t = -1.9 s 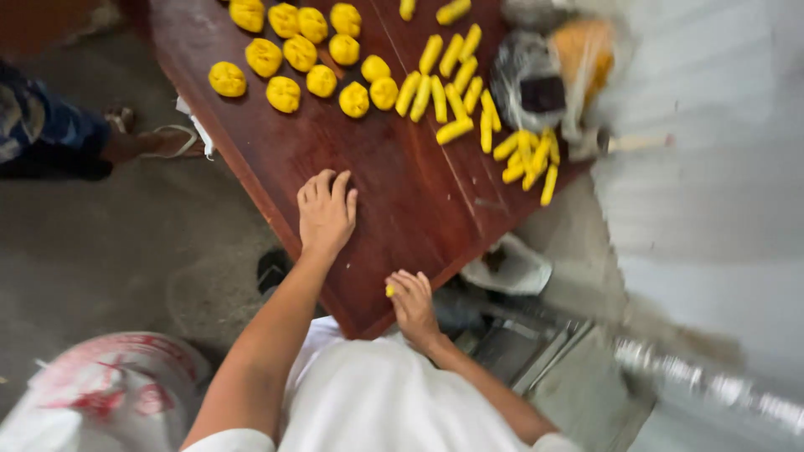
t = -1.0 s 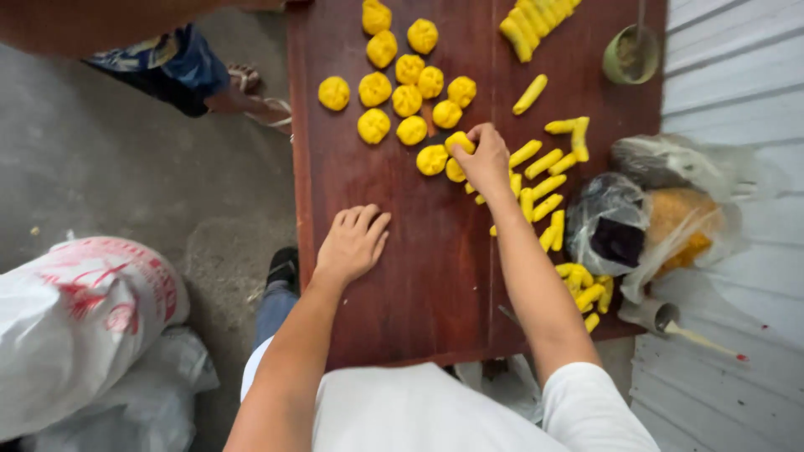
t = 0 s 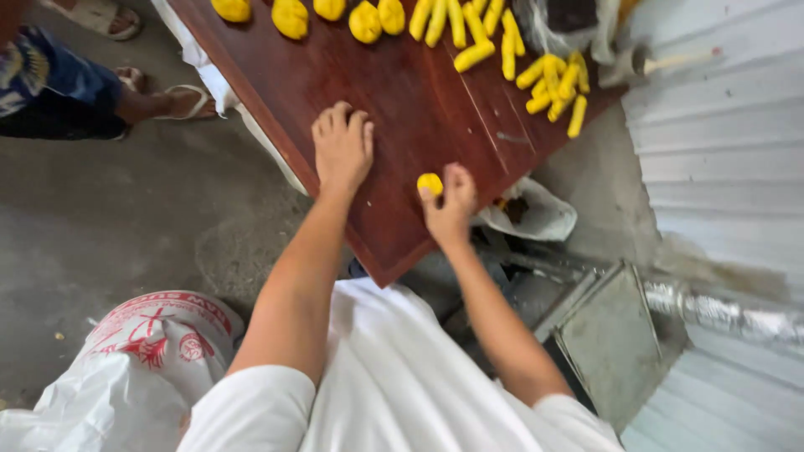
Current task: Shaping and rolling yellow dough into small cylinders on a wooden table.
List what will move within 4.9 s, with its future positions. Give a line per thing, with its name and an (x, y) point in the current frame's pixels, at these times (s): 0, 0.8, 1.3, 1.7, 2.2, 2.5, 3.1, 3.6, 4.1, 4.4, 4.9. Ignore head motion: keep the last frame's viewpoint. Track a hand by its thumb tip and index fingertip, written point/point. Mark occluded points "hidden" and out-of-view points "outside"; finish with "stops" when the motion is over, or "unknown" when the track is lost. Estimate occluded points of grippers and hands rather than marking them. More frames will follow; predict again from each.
yellow dough piece: (430, 186) (428, 181) (432, 175) (428, 174) (423, 174) (422, 170) (425, 174) (420, 174) (421, 192) (420, 192) (420, 183)
left hand: (373, 125)/(365, 113) (373, 118)/(363, 106) (378, 100)/(368, 86) (374, 102)/(365, 91) (404, 179)/(404, 154) (427, 223)/(426, 192) (432, 232)/(428, 201) (428, 234)/(426, 214) (417, 178)/(416, 170) (417, 180)/(415, 169) (416, 178)/(413, 162)
right hand: (429, 185)/(452, 160) (394, 133)/(407, 95) (411, 121)/(425, 85) (403, 144)/(418, 108) (424, 210)/(432, 176) (426, 218)/(427, 185) (434, 224)/(432, 196) (440, 209)/(430, 195) (426, 176)/(424, 163) stops

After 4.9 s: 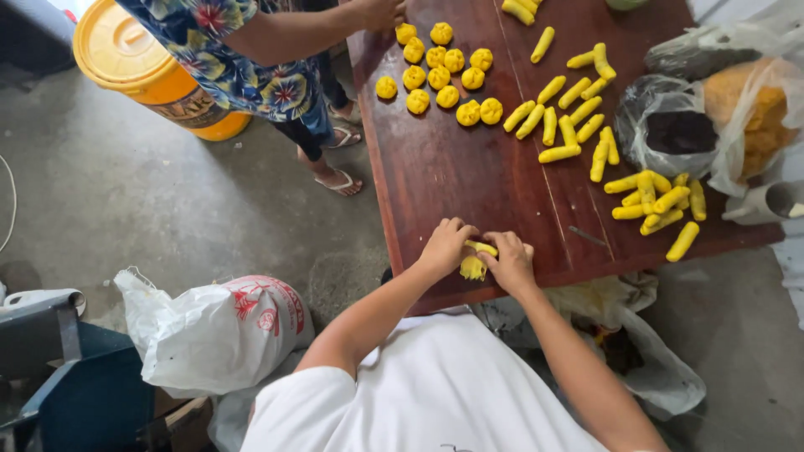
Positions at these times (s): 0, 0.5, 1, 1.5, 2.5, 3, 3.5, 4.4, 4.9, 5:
yellow dough piece: (481, 59) (481, 59) (481, 59) (481, 59) (481, 59) (481, 59) (522, 121) (481, 238) (489, 243) (489, 243)
left hand: (474, 251)/(475, 236) (470, 253)/(475, 242) (474, 260)/(477, 246) (479, 264)/(480, 248) (448, 158)/(444, 138) (447, 163)/(442, 146) (449, 168)/(445, 149) (447, 178)/(443, 159) (440, 188)/(445, 168) (455, 221)/(465, 206)
right hand: (479, 253)/(486, 240) (480, 263)/(486, 247) (483, 263)/(489, 249) (487, 272)/(498, 248) (457, 246)/(471, 224) (522, 68)/(521, 44) (523, 143)/(531, 135) (467, 190)/(482, 167) (531, 228)/(541, 211) (529, 260)/(521, 240)

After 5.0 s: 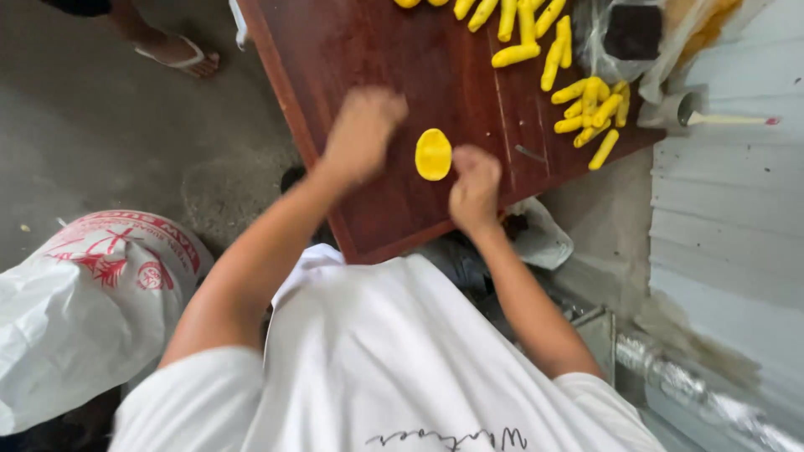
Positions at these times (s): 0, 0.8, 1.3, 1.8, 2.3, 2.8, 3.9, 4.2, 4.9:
yellow dough piece: (433, 154) (435, 150) (430, 153) (433, 151) (431, 154) (404, 154) hidden hidden hidden
yellow dough piece: outside outside outside outside outside outside outside (443, 82) (406, 125)
left hand: (390, 130)/(402, 108) (415, 175)/(428, 147) (422, 133)/(423, 106) (417, 143)/(418, 129) (399, 117)/(392, 86) (338, 35)/(331, 4) (346, 43)/(334, 17) (346, 43)/(339, 20) (349, 46)/(344, 20)
right hand: (473, 172)/(467, 150) (461, 184)/(449, 157) (430, 134)/(439, 104) (436, 147)/(446, 127) (437, 111)/(450, 78) (388, 157)/(406, 110) outside (426, 77)/(453, 55) (390, 55)/(422, 15)

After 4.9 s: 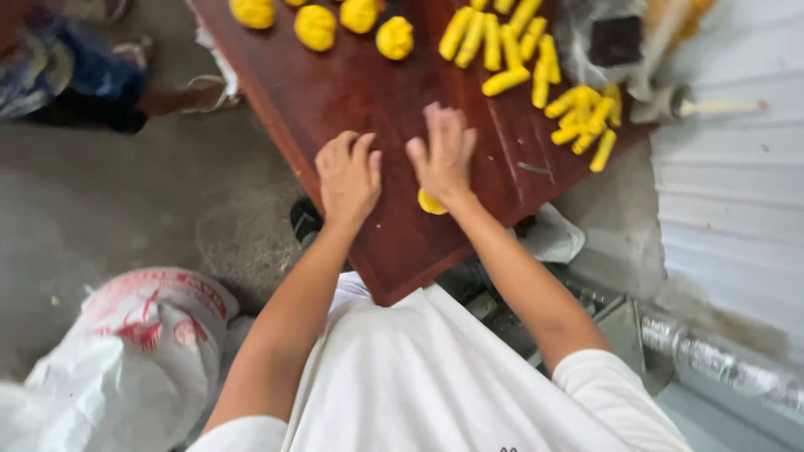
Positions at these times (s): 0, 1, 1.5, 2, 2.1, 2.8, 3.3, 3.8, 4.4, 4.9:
yellow dough piece: (433, 198) (436, 195) (445, 178) (458, 200) (451, 203) (456, 213) (465, 214) (417, 218) (488, 142) outside
left hand: (376, 150)/(368, 130) (381, 179)/(384, 154) (444, 239)/(451, 211) (458, 192)/(465, 159) (454, 182)/(458, 156) (447, 198)/(448, 190) (441, 201)/(442, 173) (370, 139)/(358, 113) (373, 141)/(363, 117) (376, 147)/(365, 126)
right hand: (410, 141)/(433, 102) (457, 172)/(474, 144) (460, 236)/(457, 212) (474, 186)/(481, 158) (460, 183)/(468, 158) (455, 200)/(460, 180) (466, 182)/(479, 160) (403, 223)/(426, 185) (496, 131)/(500, 112) (396, 55)/(399, 23)

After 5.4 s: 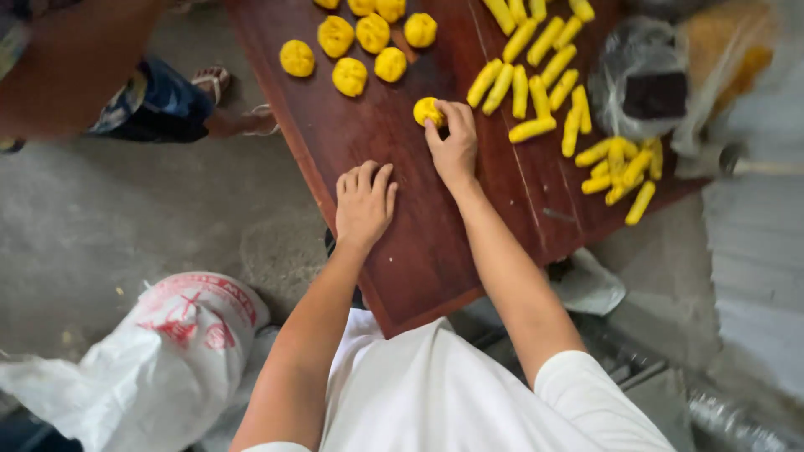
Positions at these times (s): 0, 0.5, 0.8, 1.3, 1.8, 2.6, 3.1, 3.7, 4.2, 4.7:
yellow dough piece: (428, 113) (462, 239) (449, 249) (442, 254) (446, 250) (452, 240) (446, 232) (443, 254) (445, 249) (445, 257)
left hand: (393, 185)/(387, 165) (399, 189)/(396, 171) (395, 185)/(391, 169) (396, 185)/(389, 168) (398, 191)/(391, 175) (445, 289)/(450, 263) (445, 297)/(449, 269) (433, 240)/(431, 233) (436, 254)/(431, 244) (397, 191)/(388, 167)
right hand: (429, 121)/(438, 103) (457, 244)/(470, 242) (463, 231)/(482, 217) (418, 198)/(433, 164) (425, 188)/(436, 155) (466, 277)/(455, 256) (468, 291)/(455, 267) (442, 240)/(448, 225) (444, 234)/(449, 217) (421, 212)/(439, 175)

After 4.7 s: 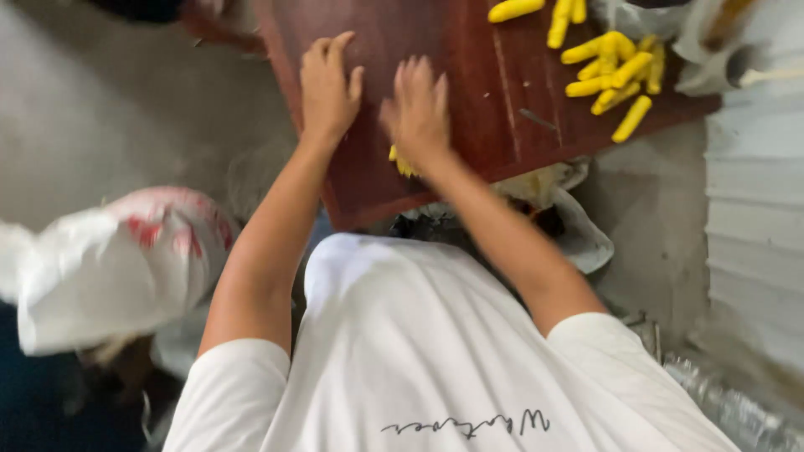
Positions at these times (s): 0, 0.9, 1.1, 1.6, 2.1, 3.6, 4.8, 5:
yellow dough piece: (404, 159) (433, 31) outside hidden hidden hidden hidden hidden
yellow dough piece: hidden outside outside outside (373, 89) (347, 98) (396, 99) (382, 110)
left hand: (358, 74)/(347, 37) outside (310, 6)/outside (309, 21)/outside (312, 13)/outside (315, 10)/outside (381, 175)/(389, 141) (365, 128)/(369, 90)
right hand: (383, 105)/(403, 63) (440, 13)/outside outside outside (366, 113)/(392, 81) (347, 48)/(372, 12) (403, 170)/(400, 138) (409, 138)/(403, 110)

